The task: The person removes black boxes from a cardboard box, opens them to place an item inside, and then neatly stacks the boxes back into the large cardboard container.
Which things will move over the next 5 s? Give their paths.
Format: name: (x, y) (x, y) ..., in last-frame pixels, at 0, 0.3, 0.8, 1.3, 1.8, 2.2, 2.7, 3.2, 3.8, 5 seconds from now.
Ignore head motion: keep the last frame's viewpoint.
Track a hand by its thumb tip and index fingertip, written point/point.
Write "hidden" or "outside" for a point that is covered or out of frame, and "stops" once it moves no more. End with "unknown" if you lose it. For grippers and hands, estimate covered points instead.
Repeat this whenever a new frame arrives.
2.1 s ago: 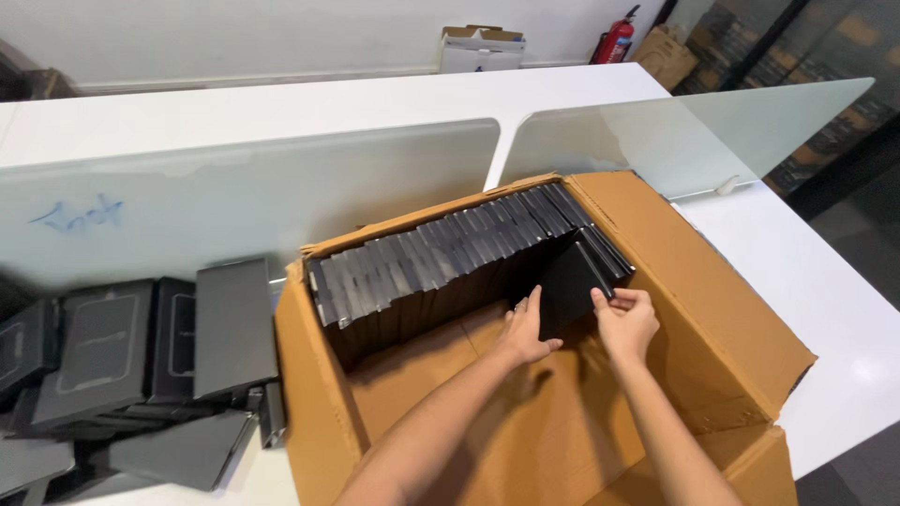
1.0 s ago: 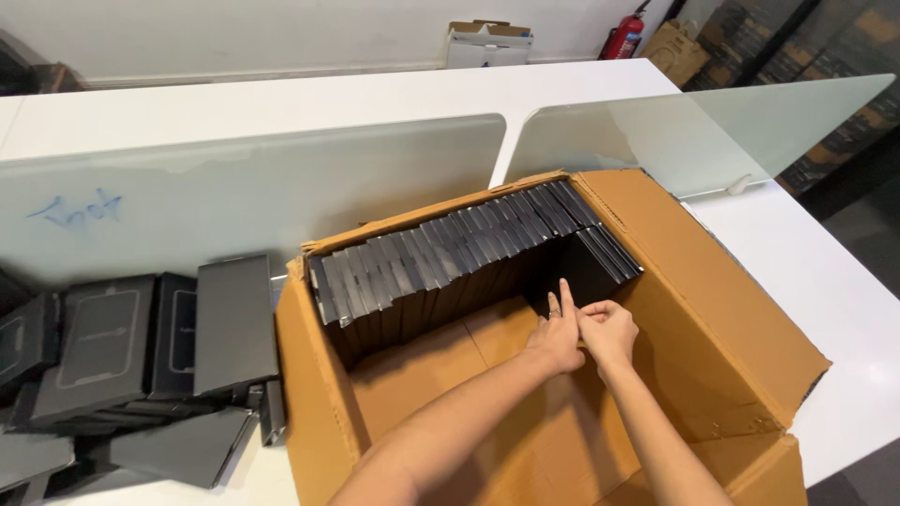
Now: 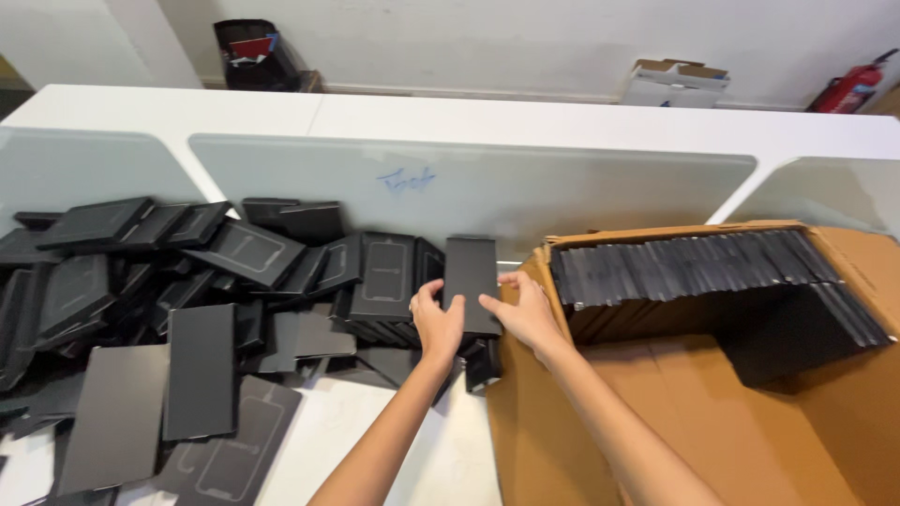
flat black box: (471, 285) (472, 286) (442, 315) (390, 354) (378, 395) (372, 397) (365, 394) (382, 380) (371, 399) (361, 395)
left hand: (460, 297)/(440, 282) (453, 316)/(437, 322) (404, 314)/(396, 304) (309, 357)/(309, 341) (409, 436)/(344, 364) (407, 419)/(337, 358) (339, 380)/(300, 357) (322, 376)/(316, 379) (400, 430)/(341, 361) (400, 422)/(334, 360)
right hand: (482, 300)/(503, 280) (471, 330)/(492, 306) (448, 355)/(476, 289) (450, 338)/(449, 328) (377, 397)/(382, 373) (369, 407)/(372, 383) (382, 403)/(386, 396) (404, 394)/(415, 373) (369, 406)/(372, 392) (365, 403)/(354, 385)

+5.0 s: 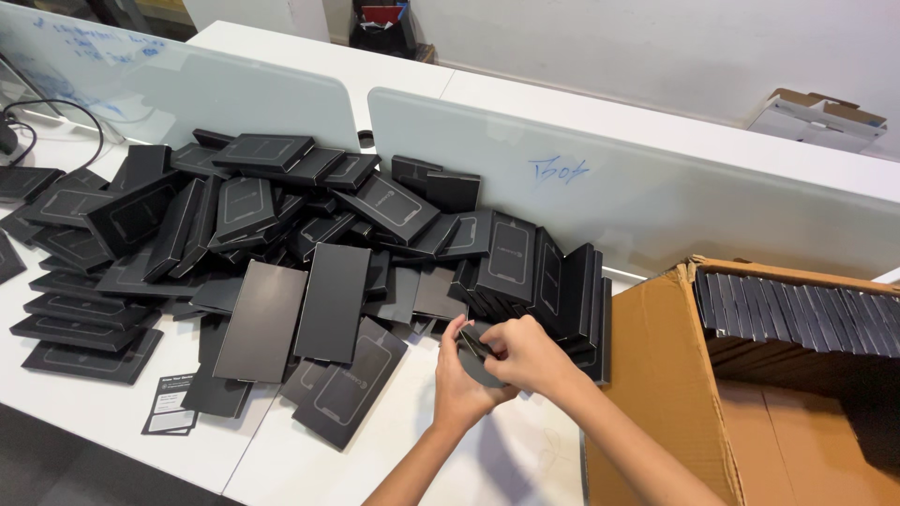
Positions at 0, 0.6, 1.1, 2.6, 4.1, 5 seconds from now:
left hand: (522, 388)/(465, 317) (519, 386)/(469, 317) (504, 393)/(470, 314) (453, 326)/(450, 322) (459, 363)/(465, 356) (471, 349)/(451, 322)
right hand: (496, 362)/(483, 343) (487, 374)/(489, 334) (504, 350)/(506, 347) (499, 382)/(488, 345) (487, 387)/(487, 345) (494, 383)/(482, 342)

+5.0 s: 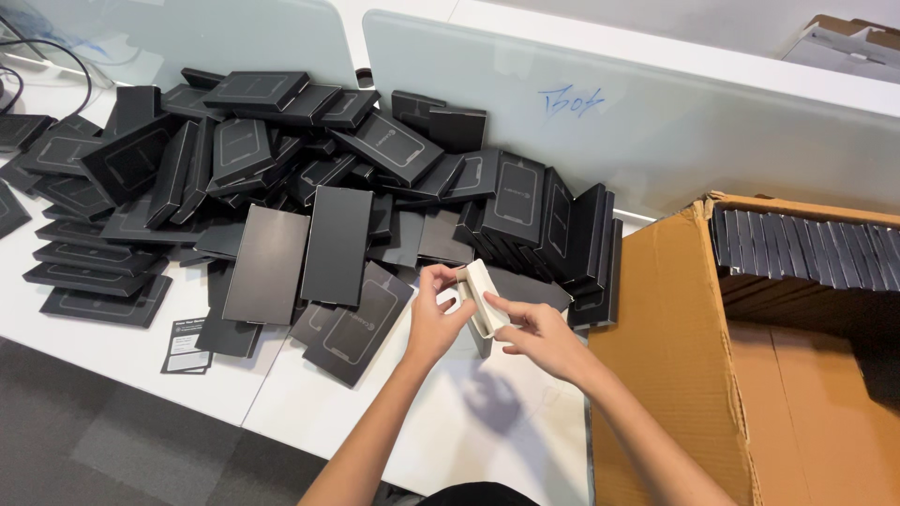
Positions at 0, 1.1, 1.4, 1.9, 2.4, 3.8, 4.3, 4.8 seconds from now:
flat black box: (480, 309) (473, 316) (471, 315) (473, 315) (471, 312) outside outside outside
left hand: (474, 299)/(454, 272) (451, 288)/(452, 285) (449, 289)/(441, 275) (449, 292)/(457, 280) (448, 288)/(452, 276) (763, 241)/(760, 210) (883, 346)/(873, 312) outside/(868, 326)
right hand: (498, 331)/(486, 292) (489, 313)/(487, 301) (486, 312)/(487, 297) (486, 322)/(492, 317) (473, 336)/(489, 323) outside outside outside

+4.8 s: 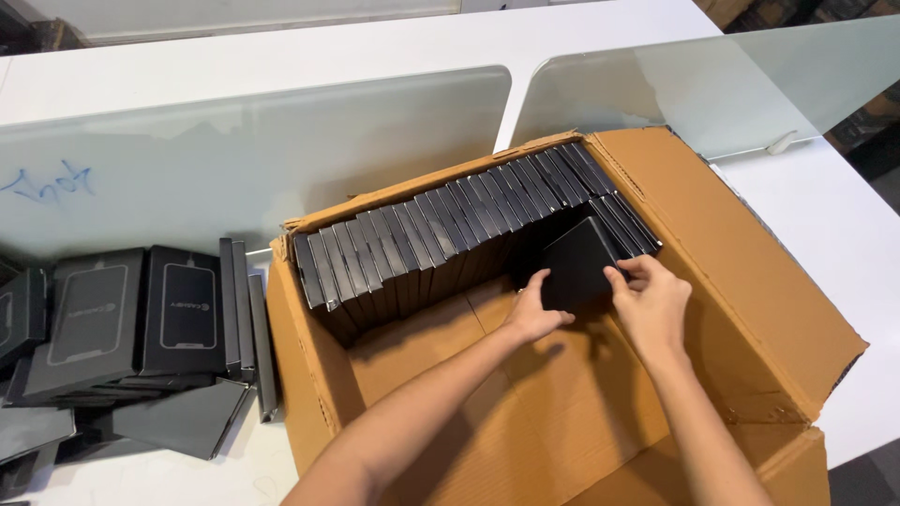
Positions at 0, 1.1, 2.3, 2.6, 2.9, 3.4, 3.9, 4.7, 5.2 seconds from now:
flat black box: (581, 267) (496, 371) stops
flat black box with phone outline: (263, 347) (263, 347) (263, 381) (151, 410) (84, 488) outside outside outside outside
left hand: (572, 318)/(544, 268) (507, 344)/(486, 265) (101, 451)/(107, 423) outside/(5, 439) outside outside outside outside/(72, 504) outside
right hand: (609, 270)/(621, 265) (496, 256)/(517, 265) (285, 407)/(292, 319) (205, 447)/(192, 373) (141, 475)/(137, 397) (139, 480)/(158, 447) outside/(122, 476) outside/(69, 491) outside

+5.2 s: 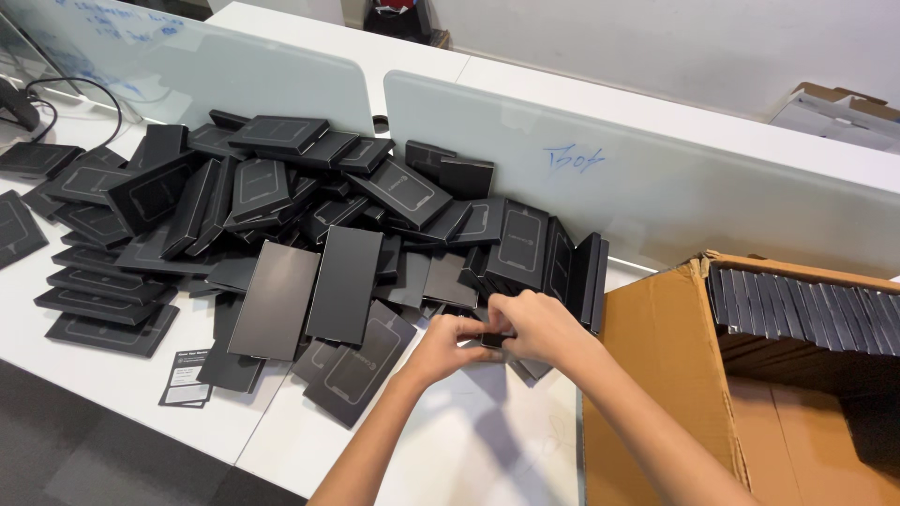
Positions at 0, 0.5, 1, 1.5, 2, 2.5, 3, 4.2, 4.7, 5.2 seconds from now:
left hand: (495, 359)/(498, 333) (476, 334)/(481, 324) (474, 328)/(477, 317) (474, 331)/(474, 317) (476, 325)/(478, 317) (482, 335)/(477, 327) (475, 323)/(466, 330) (474, 322)/(472, 315) (475, 341)/(469, 321) (476, 341)/(470, 320)
right hand: (506, 345)/(503, 324) (507, 340)/(499, 338) (514, 334)/(510, 329) (514, 344)/(510, 338) (520, 338)/(507, 329) (514, 335)/(498, 328) (500, 348)/(501, 320) (506, 344)/(508, 329) (512, 346)/(512, 332) (521, 345)/(520, 330)

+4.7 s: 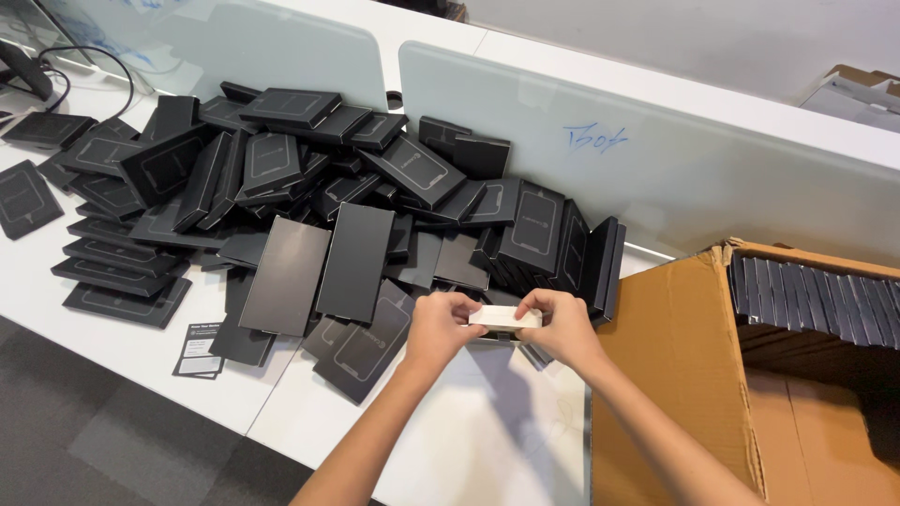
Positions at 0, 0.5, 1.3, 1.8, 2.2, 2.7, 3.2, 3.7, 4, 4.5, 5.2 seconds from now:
left hand: (484, 326)/(478, 306) (485, 326)/(479, 305) (470, 302)/(469, 285) (492, 313)/(492, 310) (473, 318)/(502, 313) (477, 315)/(497, 306) (502, 307)/(496, 307) (491, 302)/(482, 303) (488, 297)/(465, 275) (465, 285)/(450, 262) (470, 295)/(468, 287)
right hand: (522, 332)/(522, 317) (531, 331)/(530, 316) (542, 309)/(527, 292) (538, 307)/(526, 289) (537, 306)/(526, 288) (535, 304)/(524, 284) (535, 307)/(521, 292) (543, 303)/(521, 296) (530, 311)/(519, 293) (524, 303)/(518, 289) (519, 310)/(515, 302)

